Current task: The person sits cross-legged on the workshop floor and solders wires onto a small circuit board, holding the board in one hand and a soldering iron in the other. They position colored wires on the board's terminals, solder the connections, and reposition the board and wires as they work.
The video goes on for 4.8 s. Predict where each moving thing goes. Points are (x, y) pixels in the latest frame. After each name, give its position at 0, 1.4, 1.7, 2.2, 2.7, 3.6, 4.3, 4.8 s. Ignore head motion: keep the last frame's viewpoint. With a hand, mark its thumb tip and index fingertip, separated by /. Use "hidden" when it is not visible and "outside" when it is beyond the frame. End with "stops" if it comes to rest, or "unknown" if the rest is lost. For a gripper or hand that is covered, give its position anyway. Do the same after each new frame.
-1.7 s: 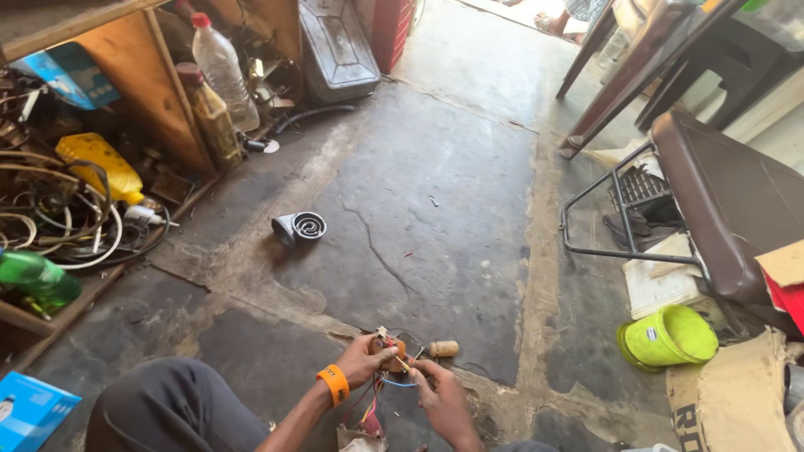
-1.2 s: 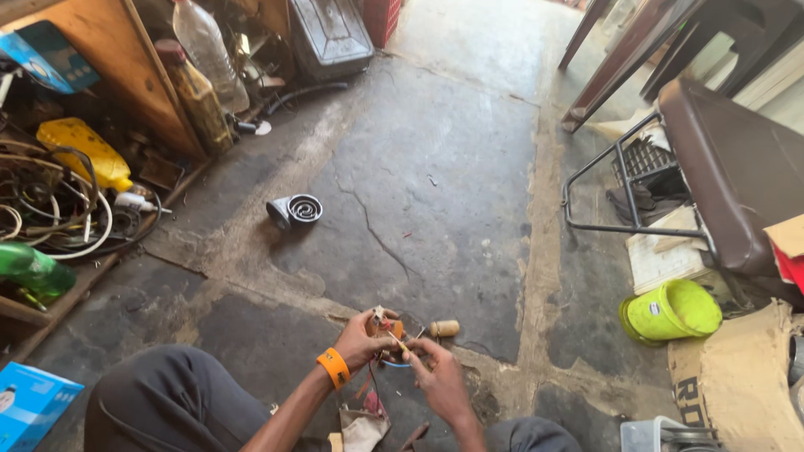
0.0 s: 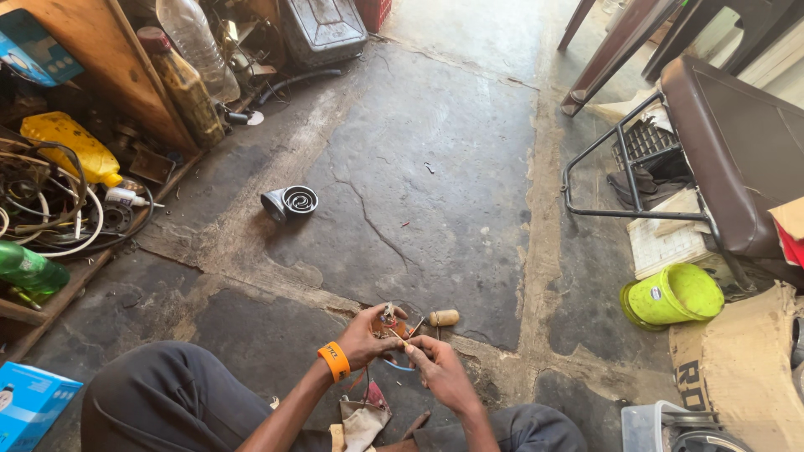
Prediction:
thin yellow-handled screwdriver-like tool: (408, 347) (414, 338) (419, 342) (416, 343) (413, 347) (420, 333) (421, 343) (419, 344)
right hand: (408, 349)/(401, 349) (413, 339)/(407, 331) (413, 344)/(414, 333) (412, 346)/(416, 335) (412, 350)/(416, 344) (419, 336)/(418, 335) (420, 345)/(422, 335) (416, 346)/(420, 338)

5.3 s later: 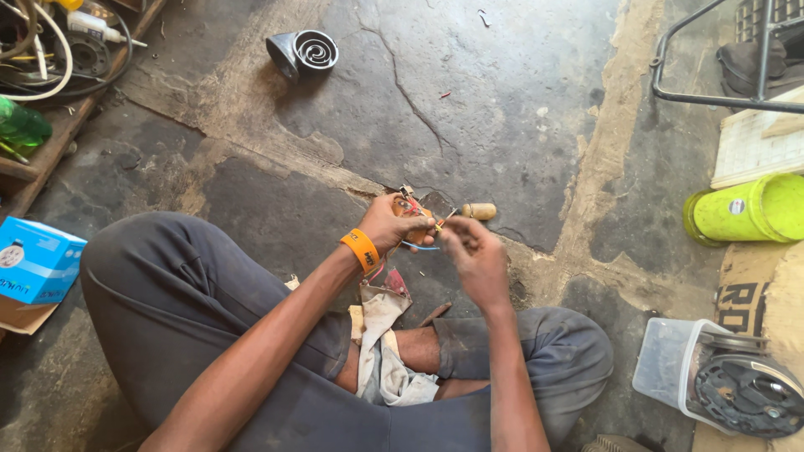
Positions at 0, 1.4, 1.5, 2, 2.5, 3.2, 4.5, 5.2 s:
thin yellow-handled screwdriver-like tool: (442, 229) (460, 243) (451, 246) (444, 232) (438, 227) (432, 227) stops
left hand: (431, 220)/(422, 213) (436, 218)/(431, 211) (437, 228)/(434, 221) (434, 219)/(431, 216) (433, 211)/(430, 204) (425, 216)/(416, 205) (426, 212)/(419, 196) (421, 213)/(412, 201)
right hand: (449, 231)/(447, 222) (556, 228)/(512, 213) (519, 225)/(481, 215) (443, 230)/(432, 248) (437, 226)/(425, 240) (431, 232)/(433, 226) (432, 226)/(436, 233) (433, 233)/(440, 234)

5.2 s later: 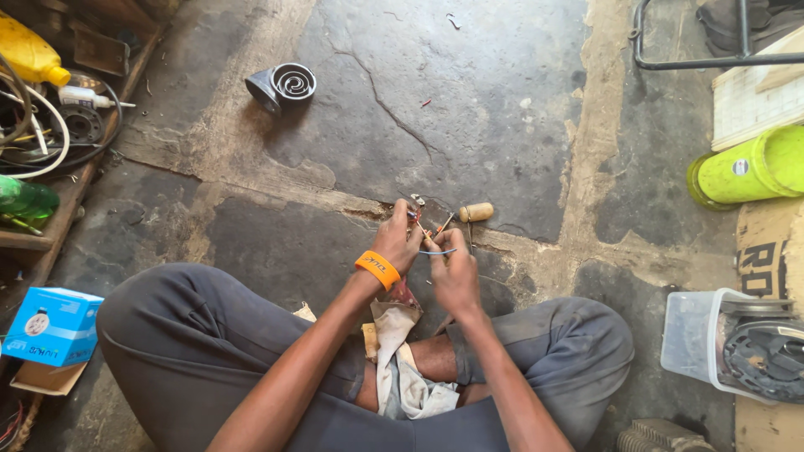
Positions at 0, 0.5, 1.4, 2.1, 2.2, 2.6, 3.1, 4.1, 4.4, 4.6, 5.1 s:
orange circuit board with colored wires: (413, 220) (412, 226) (409, 227) (411, 226) (413, 226) (416, 227) (417, 227) (421, 234) (420, 236) (419, 236) (419, 229)
thin yellow-handled screwdriver-like tool: (430, 239) (442, 239) (459, 241) (462, 240) (462, 240) (464, 242) (463, 241) (456, 240) (455, 243) (456, 242) (454, 237)
left hand: (419, 225)/(408, 214) (417, 231)/(418, 223) (424, 231)/(427, 222) (414, 227)/(427, 214) (416, 227)/(428, 216) (421, 228)/(428, 218) (420, 230)/(424, 219) (411, 210)/(421, 221) (423, 229)/(420, 229) (423, 231)/(418, 231) (430, 235)/(425, 222)
right hand: (432, 243)/(439, 242) (441, 241)/(448, 245) (454, 249)/(459, 232) (459, 245)/(462, 232) (459, 246)/(463, 232) (460, 248)/(462, 235) (459, 247)/(463, 234) (455, 242)/(457, 233) (449, 249)/(459, 236) (448, 246)/(458, 235) (447, 237)/(459, 234)

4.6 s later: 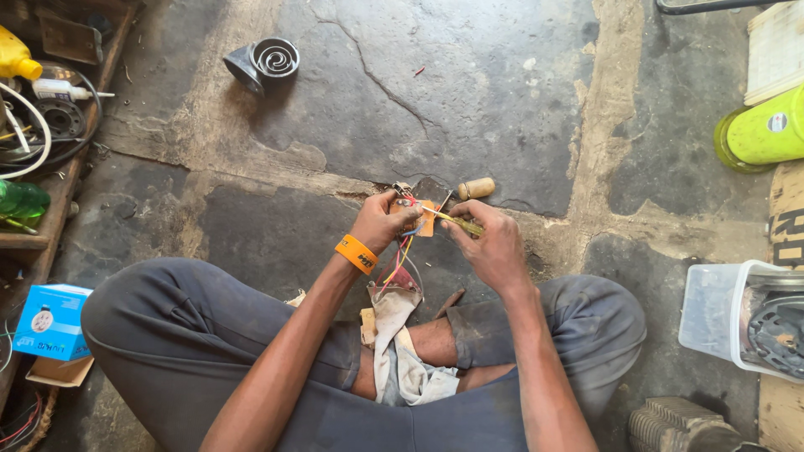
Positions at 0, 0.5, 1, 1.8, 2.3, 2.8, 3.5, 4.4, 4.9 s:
thin yellow-handled screwdriver-like tool: (454, 220) (451, 214) (444, 214) (444, 217) (466, 212) (453, 214) (454, 219) (455, 218) (486, 188)
left hand: (420, 209)/(416, 209) (426, 213)/(421, 200) (421, 209)/(418, 194) (421, 216)/(417, 198) (428, 210)/(416, 195) (431, 217)/(417, 203) (436, 221)/(426, 204) (433, 223)/(425, 207) (444, 222)/(440, 214)
right hand: (445, 225)/(456, 212) (444, 215)/(457, 211) (439, 214)/(440, 215) (441, 220)/(445, 222) (468, 209)/(463, 216) (449, 215)/(455, 208) (453, 220)/(457, 220) (452, 219)/(455, 221) (492, 190)/(480, 205)

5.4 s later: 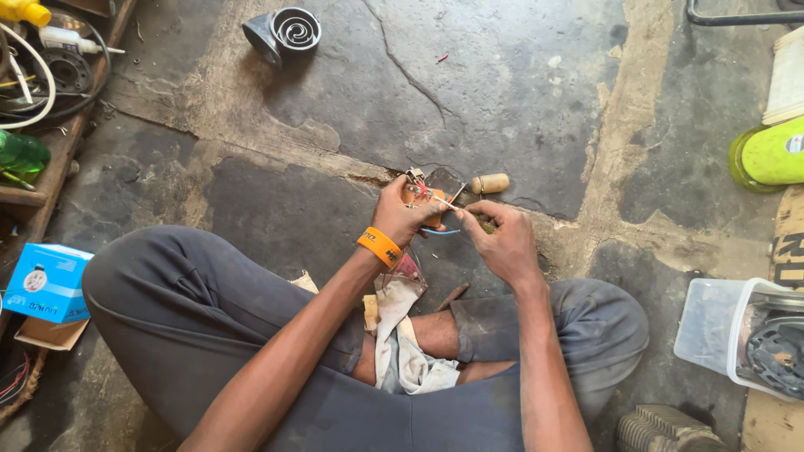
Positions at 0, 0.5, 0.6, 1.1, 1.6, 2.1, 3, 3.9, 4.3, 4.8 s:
orange circuit board with colored wires: (426, 201) (429, 203) (428, 204) (429, 205) (428, 204) (463, 239) (429, 206) (431, 210) (429, 205) (462, 230)
thin yellow-handled screwdriver-like tool: (462, 212) (465, 214) (464, 216) (462, 216) (459, 216) (487, 190) (459, 216) (458, 221) (459, 214) (482, 195)
left hand: (442, 203)/(429, 192) (446, 210)/(431, 194) (446, 213)/(429, 195) (447, 216)/(436, 202) (444, 214)/(438, 196) (473, 247)/(470, 230) (446, 215)/(428, 200) (450, 220)/(436, 207) (449, 213)/(436, 199) (469, 237)/(469, 226)
right hand: (459, 214)/(466, 210) (460, 215)/(468, 214) (460, 217)/(466, 215) (463, 211)/(465, 231) (455, 216)/(468, 244) (494, 188)/(488, 220) (459, 215)/(462, 225) (457, 218)/(461, 243) (456, 210)/(462, 240) (486, 193)/(486, 224)

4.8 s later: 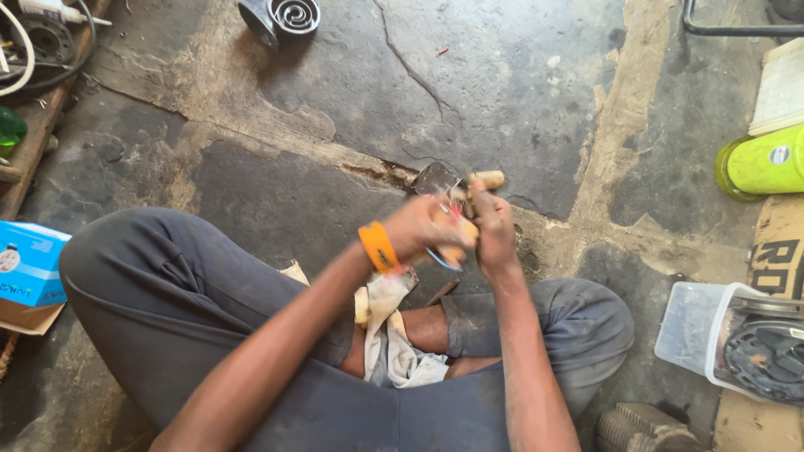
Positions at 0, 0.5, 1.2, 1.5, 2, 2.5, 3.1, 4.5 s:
orange circuit board with colored wires: (455, 223) (418, 186) (425, 194) (425, 193) (426, 193) (425, 193) (430, 192) (425, 196)
thin yellow-handled screwdriver-like tool: (476, 190) (460, 200) (452, 206) (452, 207) (453, 206) (453, 206) (479, 191) (452, 207)
left hand: (462, 230)/(461, 220) (439, 190)/(422, 179) (442, 204)/(426, 187) (441, 207)/(430, 190) (446, 212)/(435, 189) (442, 207)/(436, 187) (452, 201)/(439, 183) (442, 209)/(425, 190)
right hand: (480, 188)/(478, 219) (460, 197)/(462, 221) (450, 205)/(455, 221) (451, 205)/(453, 229) (452, 203)/(455, 230) (453, 204)/(457, 234) (486, 189)/(476, 217) (449, 204)/(452, 224)

